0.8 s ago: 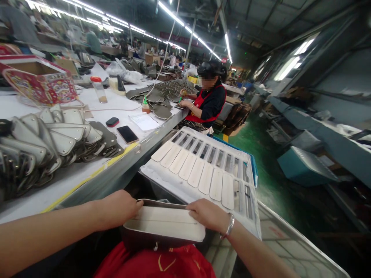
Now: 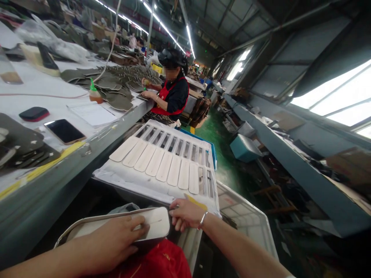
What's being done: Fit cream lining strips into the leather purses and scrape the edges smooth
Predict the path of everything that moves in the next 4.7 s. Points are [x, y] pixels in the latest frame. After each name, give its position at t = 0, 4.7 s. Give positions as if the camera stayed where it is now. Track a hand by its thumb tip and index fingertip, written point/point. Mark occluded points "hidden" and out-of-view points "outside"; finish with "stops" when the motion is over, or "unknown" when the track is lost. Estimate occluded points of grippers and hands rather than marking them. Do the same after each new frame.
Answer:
gray leather purse with cream lining: [113, 228] [121, 232]
left hand: [134, 248]/[152, 231] [60, 240]/[56, 255]
right hand: [170, 214]/[168, 210] [169, 220]/[166, 226]

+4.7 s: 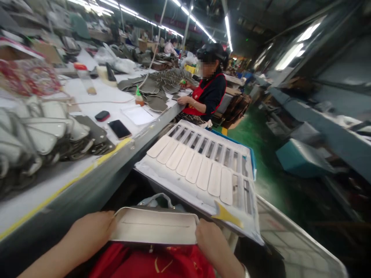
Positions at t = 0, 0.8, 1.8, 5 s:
gray leather purse with cream lining: [155, 226] [158, 226] [158, 226] [164, 227]
left hand: [113, 218]/[110, 229] [119, 213]/[111, 231] [120, 212]/[108, 230] [144, 223]/[149, 214]
right hand: [201, 229]/[197, 234] [200, 226]/[197, 235] [198, 223]/[196, 235] [192, 226]/[196, 231]

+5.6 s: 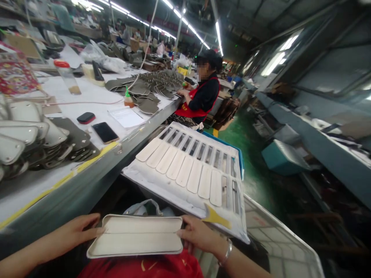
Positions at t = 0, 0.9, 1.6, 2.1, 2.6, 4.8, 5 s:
gray leather purse with cream lining: [138, 236] [145, 243] [141, 244] [134, 242] [140, 239] [137, 233] [137, 231]
right hand: [179, 235]/[178, 228] [180, 234]/[180, 234] [160, 227]/[154, 221] [130, 223]/[124, 223] [137, 223]/[134, 225] unknown

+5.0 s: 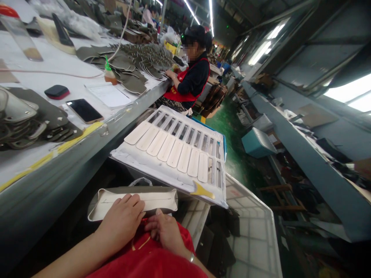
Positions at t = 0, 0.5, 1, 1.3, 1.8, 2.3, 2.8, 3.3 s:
gray leather purse with cream lining: [133, 203] [132, 204] [133, 203] [131, 203] [130, 203] [128, 212] [143, 201] hidden
left hand: [141, 210]/[141, 215] [136, 211]/[137, 211] [111, 210]/[114, 212] [101, 213]/[106, 211] [88, 216]/[91, 219] [107, 226]/[113, 200] [157, 219]/[161, 195] unknown
right hand: [160, 204]/[147, 223] [146, 206]/[138, 226] [132, 204]/[120, 228] [124, 205]/[111, 230] [103, 210]/[92, 234] [113, 247]/[103, 262] [209, 199]/[205, 190] [202, 196]/[203, 192]

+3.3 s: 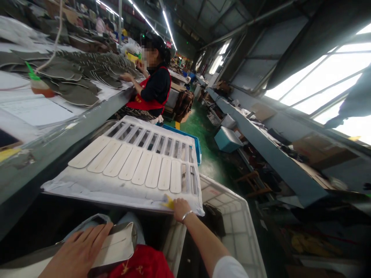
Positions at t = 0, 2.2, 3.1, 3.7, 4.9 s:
gray leather purse with cream lining: hidden [69, 258] [59, 258] [55, 269] outside
yellow forked scraper: [171, 205] [139, 221] [137, 231] hidden hidden
right hand: [174, 209]/[175, 203] [122, 208]/[131, 215] [120, 213]/[128, 221] unknown

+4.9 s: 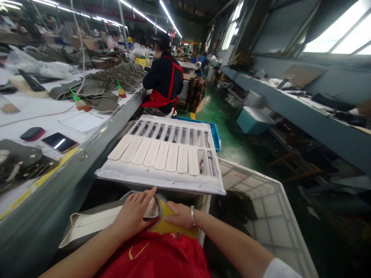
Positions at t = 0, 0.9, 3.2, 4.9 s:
gray leather purse with cream lining: [109, 221] [103, 217] [106, 219] hidden
yellow forked scraper: hidden [161, 211] [151, 185] [83, 200]
left hand: [152, 215]/[156, 188] [141, 212]/[153, 187] [131, 217]/[133, 195] unknown

